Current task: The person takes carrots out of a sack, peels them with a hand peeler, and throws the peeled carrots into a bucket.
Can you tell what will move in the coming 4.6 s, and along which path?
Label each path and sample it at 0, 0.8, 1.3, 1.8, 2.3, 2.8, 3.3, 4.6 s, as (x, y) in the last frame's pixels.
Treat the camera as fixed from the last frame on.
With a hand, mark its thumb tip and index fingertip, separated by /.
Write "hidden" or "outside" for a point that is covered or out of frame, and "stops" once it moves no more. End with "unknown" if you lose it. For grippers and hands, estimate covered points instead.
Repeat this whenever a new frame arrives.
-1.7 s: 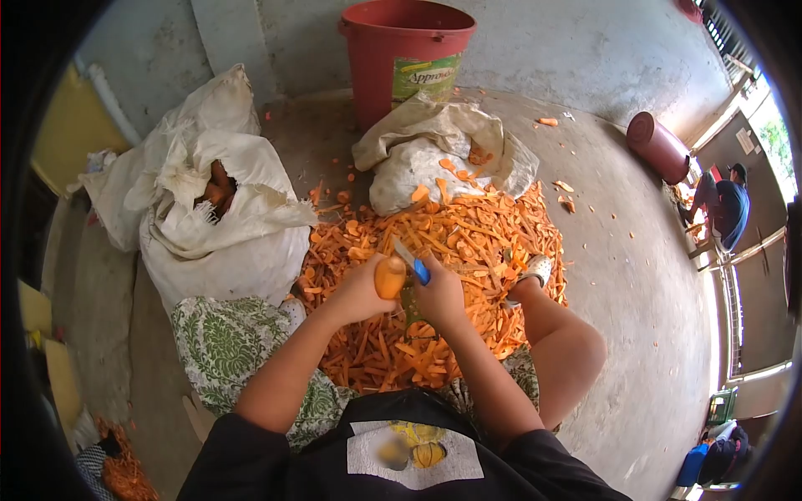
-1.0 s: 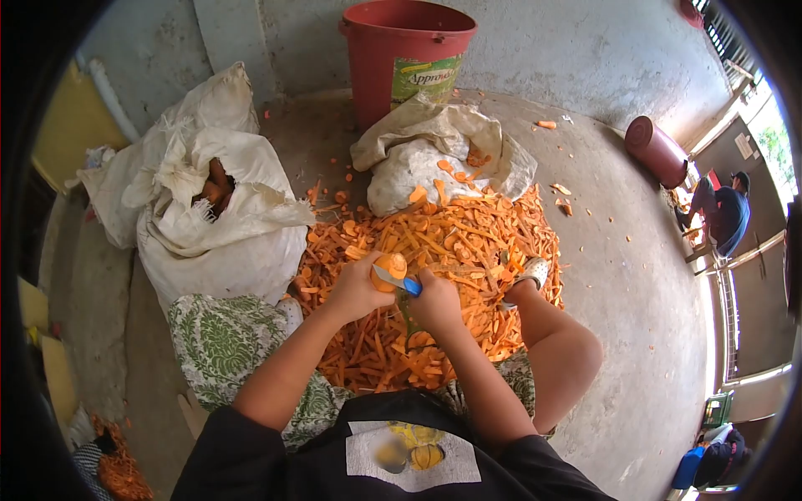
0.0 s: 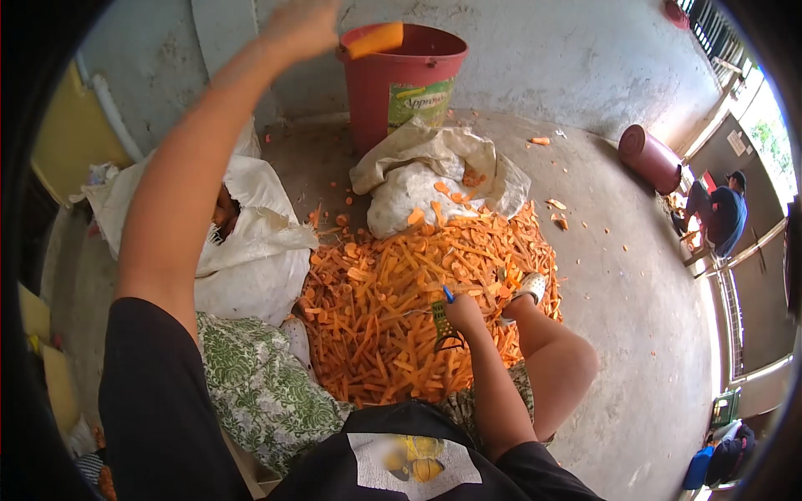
blue-handled knife: (447, 293) (427, 291) (415, 289) (421, 289) (418, 288) (409, 293) (405, 295) (404, 297)
green hand peeler: (445, 324) (426, 319) (415, 316) (420, 315) (418, 314) (410, 319) stops
open white sack of carrots: (248, 248) (229, 245) (226, 248) (217, 250) (218, 252) (214, 257) (215, 256) (216, 247)
left hand: (331, 33)/(337, 9) (208, 253)/(201, 256) (175, 256)/(166, 251) (141, 271)/(126, 262) (151, 246)/(154, 244) (176, 264)/(164, 256) (155, 261)/(149, 261) (173, 222)/(175, 209)
right hand: (445, 300)/(452, 312) (421, 296)/(430, 305) (411, 294)/(420, 301) (416, 294)/(424, 300) (412, 292)/(419, 298) (406, 299)/(415, 303) (402, 301)/(412, 305) (400, 302)/(409, 305)

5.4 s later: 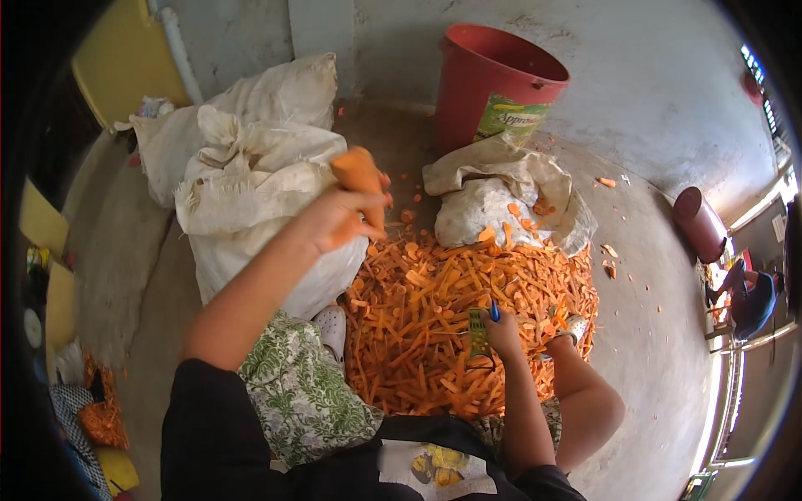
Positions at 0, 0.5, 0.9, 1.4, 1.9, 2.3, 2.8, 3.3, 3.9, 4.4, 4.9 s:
orange carrot: (363, 188) (438, 245) (485, 292) (508, 347) (492, 370) (496, 378) (483, 371) (474, 363) (479, 372) (477, 370) (483, 354)
blue-handled knife: (494, 308) (523, 314) (541, 321) (584, 318) (560, 318) (605, 319) (530, 319) (535, 319) (529, 319) (530, 325) (555, 324)
green hand peeler: (479, 336) (503, 340) (518, 345) (540, 328) (515, 340) (578, 313) (499, 338) (507, 323) (498, 336) (494, 342) (522, 328)
left hand: (381, 194)/(383, 181) (413, 219)/(437, 217) (482, 286)/(481, 249) (510, 338)/(521, 350) (500, 327)/(514, 338) (503, 354)/(504, 375) (492, 328)/(506, 344) (485, 335)/(496, 352) (486, 340)/(499, 355) (488, 332)/(501, 348) (485, 332)/(497, 353)
right hand: (482, 313)/(485, 318) (511, 313)/(513, 324) (530, 319)/(532, 332) (566, 309)/(555, 319) (544, 313)/(533, 331) (607, 307)/(594, 311) (522, 316)/(520, 327) (537, 309)/(527, 317) (527, 317)/(523, 325) (526, 318)/(516, 327) (550, 312)/(539, 321)

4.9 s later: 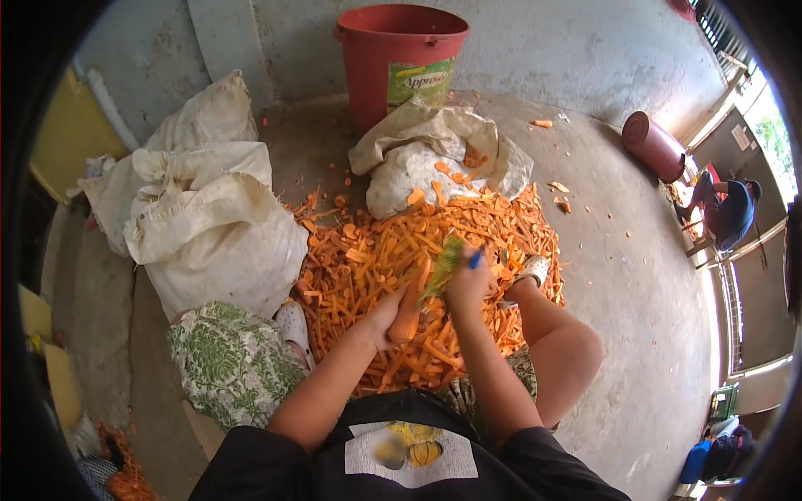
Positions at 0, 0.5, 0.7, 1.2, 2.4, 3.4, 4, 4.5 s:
orange carrot: (410, 304) (415, 316) (406, 326) (410, 315) (411, 320) (397, 302) (412, 308) (425, 322)
blue-handled knife: (476, 257) (529, 252) (452, 266) (503, 252) (485, 258) (507, 252) (515, 249) (526, 250)
green hand peeler: (441, 269) (497, 253) (415, 291) (469, 260) (450, 269) (473, 260) (485, 254) (494, 255)
left hand: (405, 282)/(425, 301) (412, 292)/(428, 313) (403, 282)/(425, 298) (410, 288)/(426, 309) (412, 291)/(431, 305) (395, 278)/(409, 293) (410, 285)/(427, 304) (424, 305)/(436, 325)
right hand: (466, 246)/(459, 259) (522, 241)/(511, 246) (437, 260)/(430, 273) (494, 239)/(485, 246) (475, 245)/(468, 256) (495, 241)/(484, 245) (507, 239)/(498, 245) (514, 243)/(506, 249)

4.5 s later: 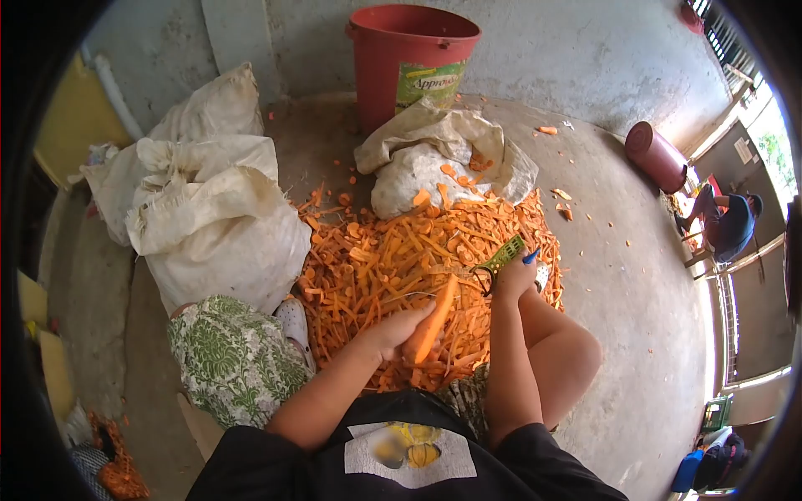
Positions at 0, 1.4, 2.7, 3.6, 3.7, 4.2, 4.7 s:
orange carrot: (431, 323) (414, 282) (407, 278) (410, 303) (415, 300) (415, 86) hidden
blue-handled knife: (531, 256) (452, 266) (444, 267) (477, 268) (485, 262) (474, 254) (479, 260)
green hand peeler: (500, 259) (450, 302) (430, 305) (467, 295) (477, 294) (475, 299) (481, 302)
left hand: (431, 306)/(442, 326) (424, 297)/(412, 294) (417, 298)/(412, 276) (416, 325)/(416, 309) (420, 320)/(418, 300) (400, 73)/(394, 52) (219, 186)/(214, 184)
right hand: (520, 247)/(512, 253) (449, 274)/(455, 282) (436, 268)/(443, 274) (470, 278)/(473, 283) (483, 273)/(487, 279) stops

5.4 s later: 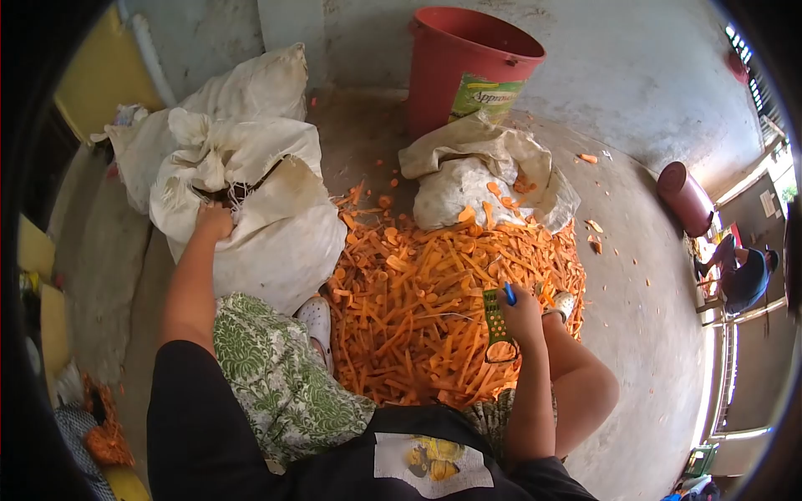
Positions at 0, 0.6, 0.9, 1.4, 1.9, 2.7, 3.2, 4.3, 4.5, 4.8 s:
orange carrot: hidden hidden hidden (198, 200) (389, 190) (478, 363) (474, 360) (469, 343) (462, 354) (471, 367)
blue-handled knife: (509, 292) (502, 280) (498, 279) (504, 284) (522, 291) (541, 302) (532, 305) (566, 296) (521, 306) (554, 296)
green hand peeler: (496, 321) (485, 316) (484, 310) (488, 311) (502, 321) (497, 331) (497, 322) (534, 298) (481, 324) (528, 300)
left hand: (229, 216)/(219, 204) (203, 228)/(199, 222) (201, 214)/(198, 200) (190, 183)/(185, 185) (335, 140)/(364, 148) (485, 329)/(500, 337) (485, 332)/(497, 342) (479, 323)/(489, 342) (474, 315)/(489, 329) (484, 341)/(486, 362)
right hand: (500, 292)/(508, 303) (488, 287)/(494, 301) (486, 281)/(491, 293) (494, 281)/(497, 292) (510, 289)/(512, 301) (522, 303)/(512, 318) (523, 301)/(514, 311) (559, 286)/(546, 293) (511, 299)/(503, 311) (552, 291)/(545, 297)

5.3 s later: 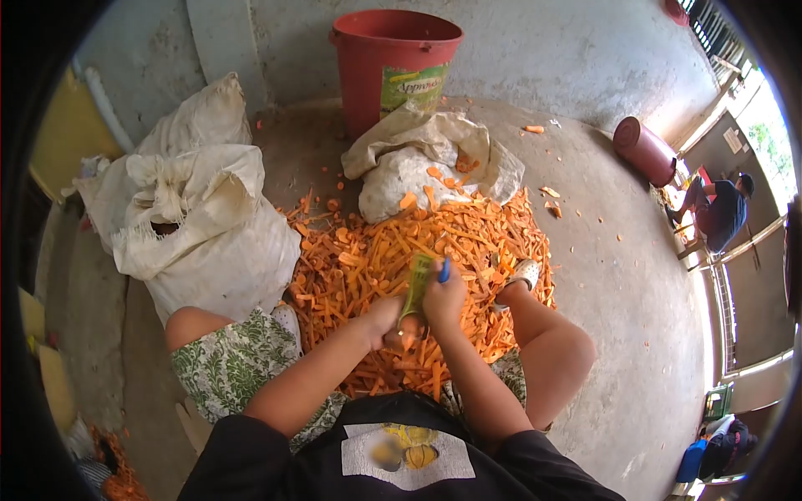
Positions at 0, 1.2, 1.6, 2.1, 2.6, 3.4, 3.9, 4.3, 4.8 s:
orange carrot: (405, 329) (405, 327) (408, 311) (425, 337) (413, 328) (412, 315) (418, 325) (404, 327) (400, 270)
blue-handled knife: (445, 268) (443, 272) (512, 254) (516, 258) (469, 255) (514, 250) (507, 251) (439, 270) (439, 265)
green hand peeler: (415, 291) (413, 293) (479, 259) (487, 262) (441, 270) (479, 256) (479, 256) (411, 289) (437, 300)
left hand: (408, 286)/(424, 301) (407, 290)/(423, 301) (414, 293)/(427, 311) (426, 310)/(437, 332) (417, 299)/(428, 315) (415, 291)/(429, 307) (422, 304)/(430, 324) (404, 287)/(421, 299) (410, 283)/(396, 281)
right hand: (434, 263)/(434, 273) (434, 264)/(434, 279) (505, 246)/(494, 255) (510, 245)/(503, 249) (462, 247)/(463, 257) (504, 245)/(496, 255) (502, 243)/(495, 252) (435, 268)/(437, 268) (439, 268)/(444, 276)

